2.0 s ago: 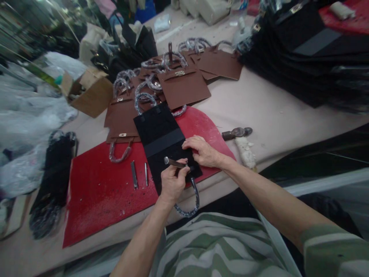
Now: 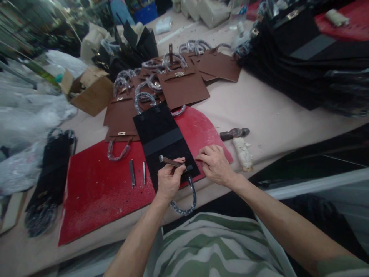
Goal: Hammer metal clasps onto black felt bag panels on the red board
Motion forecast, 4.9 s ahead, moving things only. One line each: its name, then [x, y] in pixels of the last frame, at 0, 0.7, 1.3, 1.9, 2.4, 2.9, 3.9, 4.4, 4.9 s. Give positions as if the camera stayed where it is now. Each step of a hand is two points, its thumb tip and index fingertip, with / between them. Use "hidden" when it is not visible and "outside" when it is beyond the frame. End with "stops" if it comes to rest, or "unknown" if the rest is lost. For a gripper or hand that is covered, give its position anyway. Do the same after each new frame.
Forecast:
hammer with white wrapped handle: [240, 145] [240, 145] [240, 145] [240, 145] [240, 145] [239, 144] [199, 165] [210, 158] [246, 138]
two-pronged metal punch: [171, 162] [170, 161] [168, 162] [171, 165] [178, 168] stops
left hand: [183, 165]/[184, 163] [183, 164]/[184, 161] [182, 164]/[184, 162] [183, 166]/[186, 163] [187, 168]/[188, 165] [188, 168]/[189, 164] stops
right hand: [203, 162]/[195, 160] [205, 179]/[194, 176] [201, 177]/[191, 174] [205, 184]/[192, 172] [206, 183]/[195, 174] [240, 147]/[245, 141] [212, 181]/[207, 170] [216, 179]/[215, 171] [245, 145]/[244, 143]

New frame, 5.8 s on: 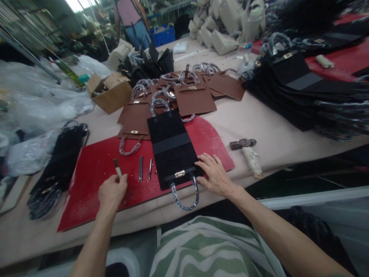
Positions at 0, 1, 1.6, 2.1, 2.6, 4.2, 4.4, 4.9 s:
flat dark metal chisel: [141, 168] [141, 168] [141, 168] [140, 163] [135, 165] [172, 169] [175, 169] [174, 166]
left hand: [126, 174]/[123, 181] [158, 184]/[170, 183] [166, 183]/[175, 176] [142, 167]/[139, 168] [143, 165]/[139, 168] [175, 171]/[178, 169] stops
right hand: [198, 177]/[195, 164] [198, 171]/[193, 175] [189, 180]/[185, 167] [191, 176]/[186, 166] [192, 177]/[186, 166] [199, 165]/[195, 158] [225, 152]/[225, 146] [241, 156]/[248, 154]

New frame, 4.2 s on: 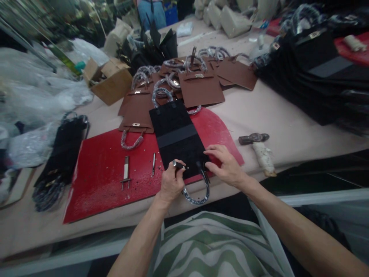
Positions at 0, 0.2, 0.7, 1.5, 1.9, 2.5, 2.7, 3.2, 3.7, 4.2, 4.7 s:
hammer with white wrapped handle: [260, 151] [260, 151] [259, 149] [191, 165] [189, 171] [250, 139] [249, 143] stops
right hand: [207, 162]/[203, 154] [236, 148]/[236, 141] [252, 152]/[259, 150] [207, 171]/[203, 164] [206, 174]/[203, 161] [248, 145]/[250, 148] [228, 150]/[227, 141] [198, 166]/[193, 156] [198, 166]/[193, 156] [194, 161]/[196, 156] [194, 163]/[191, 164]

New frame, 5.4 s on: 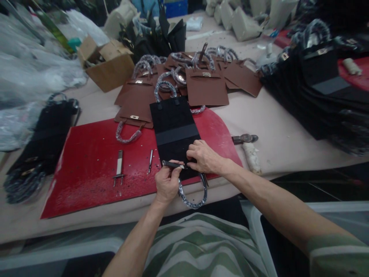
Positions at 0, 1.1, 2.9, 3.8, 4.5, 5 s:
hammer with white wrapped handle: [250, 150] [250, 150] [241, 148] [252, 148] [253, 151] [253, 151]
flat dark metal chisel: [172, 165] [182, 166] [189, 163] [188, 164] [144, 153] [138, 152]
left hand: [179, 167]/[180, 164] [186, 169]/[188, 165] [189, 167]/[192, 165] [191, 167]/[192, 164] [151, 156]/[151, 157] [141, 157]/[142, 158]
right hand: [188, 164]/[190, 160] [194, 159]/[193, 158] [246, 179]/[238, 125] [243, 152]/[245, 145] [194, 176]/[193, 156] [194, 173]/[193, 156]

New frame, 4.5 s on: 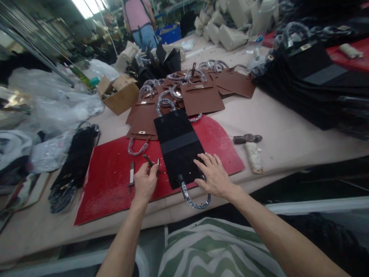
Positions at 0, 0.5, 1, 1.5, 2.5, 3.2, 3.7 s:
hammer with white wrapped handle: [252, 150] [252, 150] [252, 150] [252, 150] [250, 148] [191, 160] [214, 161]
flat dark metal chisel: [150, 162] [146, 162] [146, 170] stops
thin silver hole punch: [158, 166] [158, 166] [157, 166] [179, 164] [186, 167] stops
left hand: [156, 164]/[156, 165] [149, 165]/[150, 167] [163, 164]/[160, 164] [185, 164]/[184, 165] [188, 169]/[192, 169] stops
right hand: [197, 179]/[194, 160] [196, 176]/[194, 160] [196, 179]/[194, 161] [196, 179]/[194, 161] [247, 157]/[252, 153] [203, 168]/[195, 156] [220, 172]/[220, 169]

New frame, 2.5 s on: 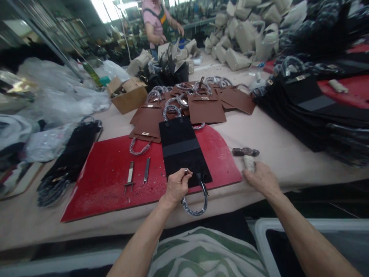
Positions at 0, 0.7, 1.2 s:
hammer with white wrapped handle: [248, 161] [198, 163] [216, 168]
right hand: [245, 168]/[250, 166] [207, 172]/[200, 161] [220, 179]/[220, 177]

